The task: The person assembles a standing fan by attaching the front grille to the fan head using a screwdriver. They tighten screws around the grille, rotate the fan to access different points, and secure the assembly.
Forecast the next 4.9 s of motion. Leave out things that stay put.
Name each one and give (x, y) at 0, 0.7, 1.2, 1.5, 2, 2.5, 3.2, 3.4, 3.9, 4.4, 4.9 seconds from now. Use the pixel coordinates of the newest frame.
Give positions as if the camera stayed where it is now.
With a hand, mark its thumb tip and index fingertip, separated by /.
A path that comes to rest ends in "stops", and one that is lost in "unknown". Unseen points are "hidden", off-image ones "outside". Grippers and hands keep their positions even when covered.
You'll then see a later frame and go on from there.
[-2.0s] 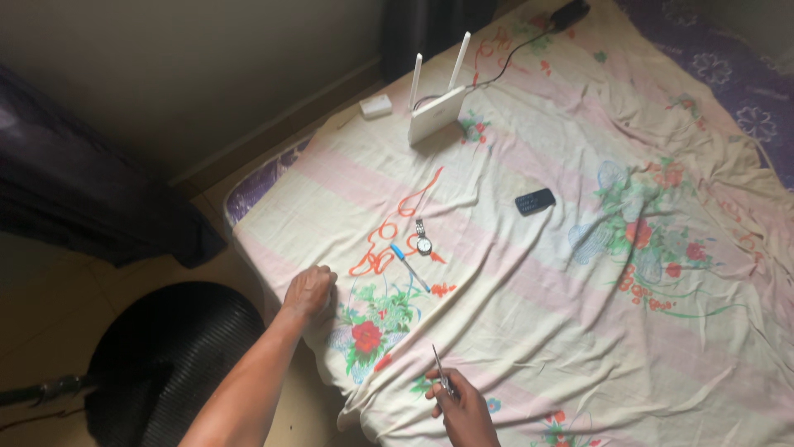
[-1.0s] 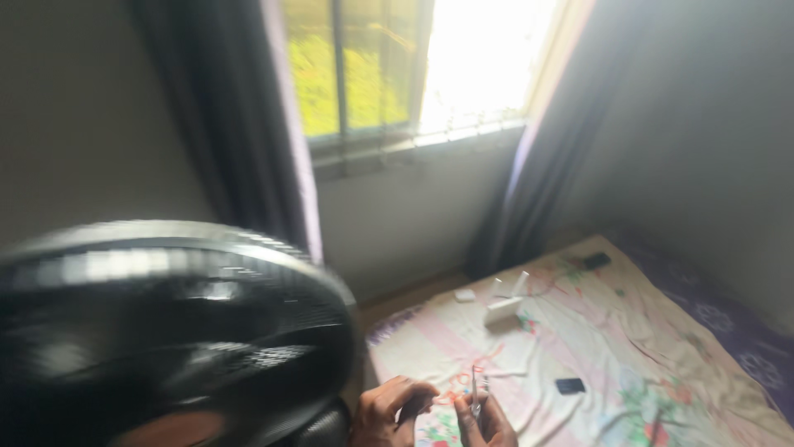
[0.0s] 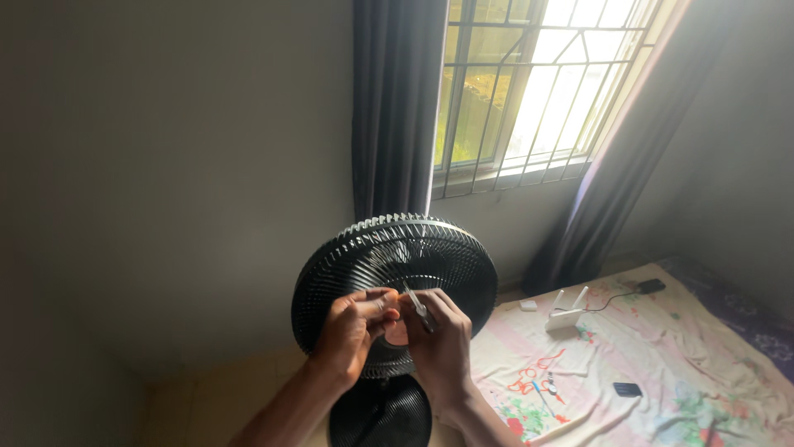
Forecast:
clear-handled screwdriver: (418, 307) (393, 242) (377, 225) (374, 222) (373, 223) (377, 225) (368, 225) (370, 224) (369, 225) (383, 209) (393, 210)
black standing fan: (395, 298) (375, 297) (357, 296) (357, 294) (361, 298) (361, 298) (356, 297) stops
small screw: (398, 299) (374, 243) hidden hidden hidden hidden hidden hidden hidden hidden hidden
left hand: (389, 295)/(392, 295) (376, 275)/(380, 215) (375, 267)/(381, 216) (376, 263)/(381, 222) (379, 268)/(379, 217) (380, 270)/(378, 220) (382, 272)/(381, 222) (382, 272)/(380, 220) (379, 273)/(379, 226) (376, 270)/(378, 224) (375, 270)/(374, 229)
right hand: (406, 305)/(407, 296) (379, 239)/(381, 240) (368, 229)/(371, 233) (373, 230)/(379, 234) (381, 247)/(386, 233) (386, 244)/(395, 235) (378, 236)/(383, 234) (380, 235)/(385, 232) (376, 238)/(382, 233) (383, 231)/(381, 232) (377, 237)/(391, 234)

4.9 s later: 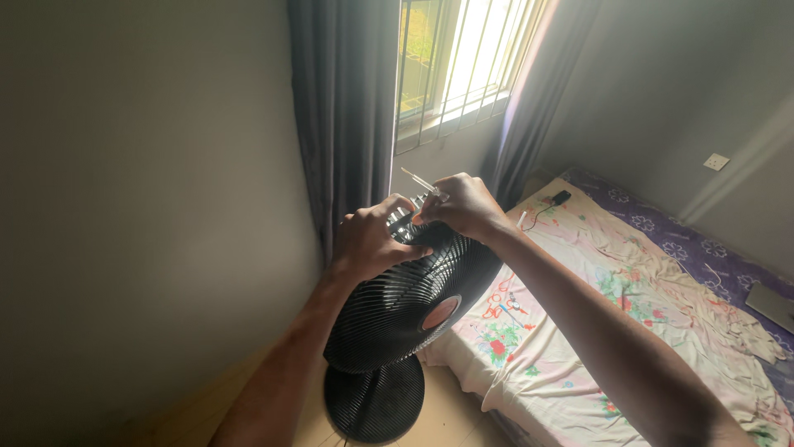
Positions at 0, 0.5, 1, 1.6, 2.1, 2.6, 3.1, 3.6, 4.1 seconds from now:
clear-handled screwdriver: (427, 186) (431, 186) (446, 193) (440, 242) (435, 242) (433, 241) (436, 244) (488, 238) (578, 268)
black standing fan: (413, 284) (415, 285) (414, 285) (417, 284) (415, 284) (415, 285) (417, 286) (424, 280) (429, 283)
right hand: (419, 219)/(428, 211) (418, 220)/(431, 211) (453, 211)/(449, 197) (453, 257)/(450, 239) (448, 257)/(445, 238) (446, 259)/(442, 238) (445, 259)/(446, 240) (509, 256)/(502, 239) (586, 277)/(578, 269)

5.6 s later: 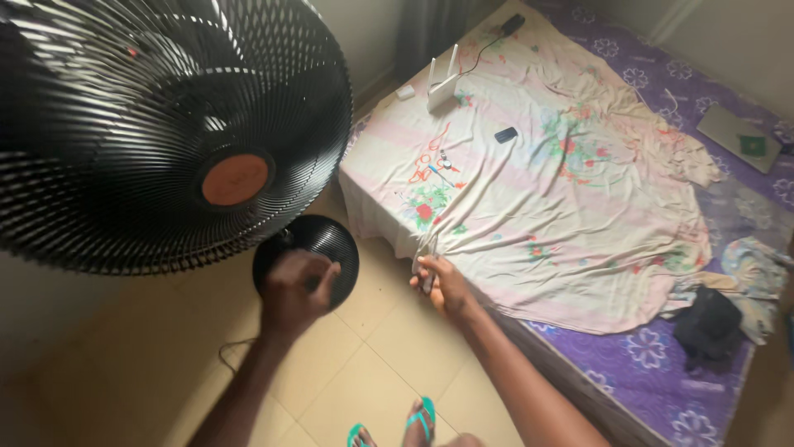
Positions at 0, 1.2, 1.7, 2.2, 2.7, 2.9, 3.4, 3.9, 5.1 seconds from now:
clear-handled screwdriver: (429, 271) (407, 291) (403, 284) (370, 233) (295, 175) (238, 128) (71, 31) (37, 18) outside
black standing fan: (167, 124) (167, 124) (167, 124) (167, 124) (167, 124) (167, 124) (141, 138) (121, 134) (135, 142)
small screw: hidden hidden (371, 279) (329, 217) (240, 166) (178, 120) (11, 25) hidden hidden
left hand: (337, 268)/(327, 266) (355, 302)/(355, 302) (372, 280)/(372, 281) (312, 223)/(317, 213) (218, 167)/(228, 163) (99, 105)/(55, 90) (85, 89)/outside (96, 82)/outside (94, 76)/outside
right hand: (423, 258)/(424, 264) (402, 286)/(401, 296) (388, 281)/(394, 291) (338, 231)/(334, 220) (255, 173)/(246, 161) (199, 123)/(182, 106) (15, 9)/(15, 0) (6, 9)/(1, 6) outside

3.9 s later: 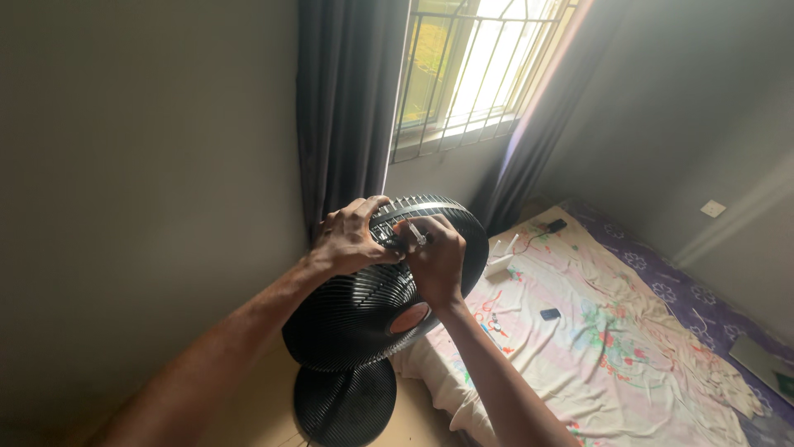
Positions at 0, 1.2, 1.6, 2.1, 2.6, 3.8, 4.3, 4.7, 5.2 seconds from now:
clear-handled screwdriver: (417, 233) (414, 203) (436, 210) (444, 208) (426, 180) (436, 160) (451, 193) (455, 196) (446, 212)
black standing fan: (385, 284) (398, 290) (395, 282) (385, 280) (376, 276) (384, 275) (373, 279) stops
left hand: (400, 257)/(385, 199) (401, 253)/(382, 197) (398, 238)/(390, 193) (397, 223)/(392, 181) (402, 215)/(388, 174) (396, 208)/(383, 170) (392, 216)/(379, 174) (387, 219)/(378, 178) (384, 226)/(376, 179)
right hand: (404, 227)/(400, 224) (397, 215)/(397, 211) (420, 216)/(412, 208) (428, 208)/(421, 202) (410, 180)/(407, 174) (425, 166)/(418, 161) (445, 189)/(443, 178) (445, 190)/(445, 181) (444, 208)/(442, 194)

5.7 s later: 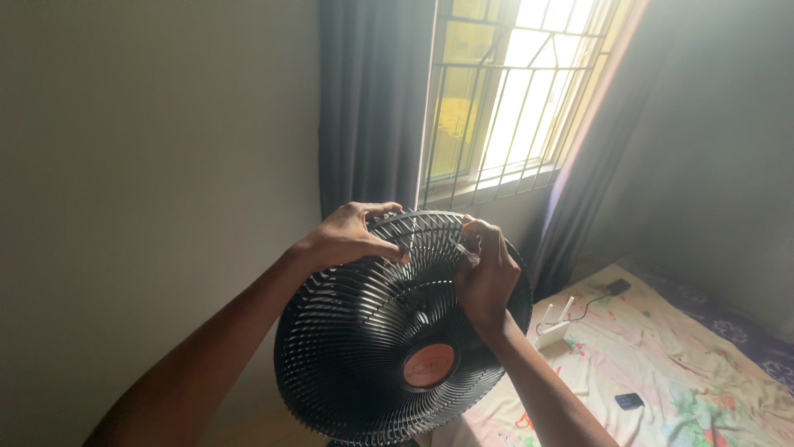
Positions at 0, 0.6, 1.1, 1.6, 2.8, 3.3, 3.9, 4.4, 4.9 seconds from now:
clear-handled screwdriver: (466, 253) (458, 255) (476, 268) (492, 269) (472, 274) (468, 270) stops
left hand: (405, 264)/(396, 209) (398, 263)/(390, 217) (406, 277)/(391, 225) (397, 287)/(344, 242) (320, 345)/(262, 344) (322, 339)/(271, 335) (318, 351)/(267, 343) (320, 347)/(280, 344) (323, 350)/(270, 341)
right hand: (474, 249)/(473, 225) (467, 257)/(472, 231) (480, 263)/(482, 241) (491, 267)/(497, 242) (474, 274)/(477, 251) (471, 270)/(473, 248) (468, 270)/(468, 247) (465, 262)/(466, 243) (466, 261)/(467, 244)

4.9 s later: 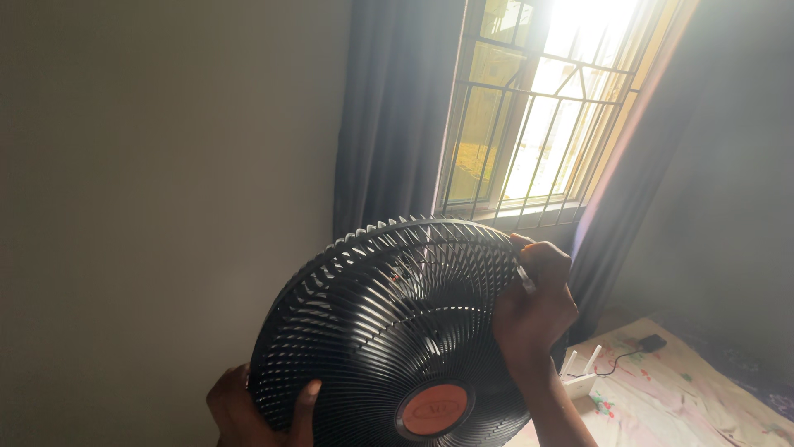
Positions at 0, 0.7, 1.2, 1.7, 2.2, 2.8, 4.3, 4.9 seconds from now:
clear-handled screwdriver: (525, 279) (520, 276) (518, 278) (512, 281) (613, 301) outside outside hidden
black standing fan: (408, 361) (405, 357) (404, 354) (403, 359) (393, 345) (329, 335) (375, 397) (375, 397)
left hand: (314, 388)/(246, 368) (311, 383)/(237, 363) (300, 375)/(227, 362) (288, 380)/(225, 368) (292, 392)/(232, 377) outside/(212, 446) outside outside
right hand: (526, 274)/(531, 248) (524, 272)/(529, 247) (524, 278)/(531, 247) (524, 278)/(529, 250) (608, 293)/(609, 274) (644, 444)/(643, 440) outside outside

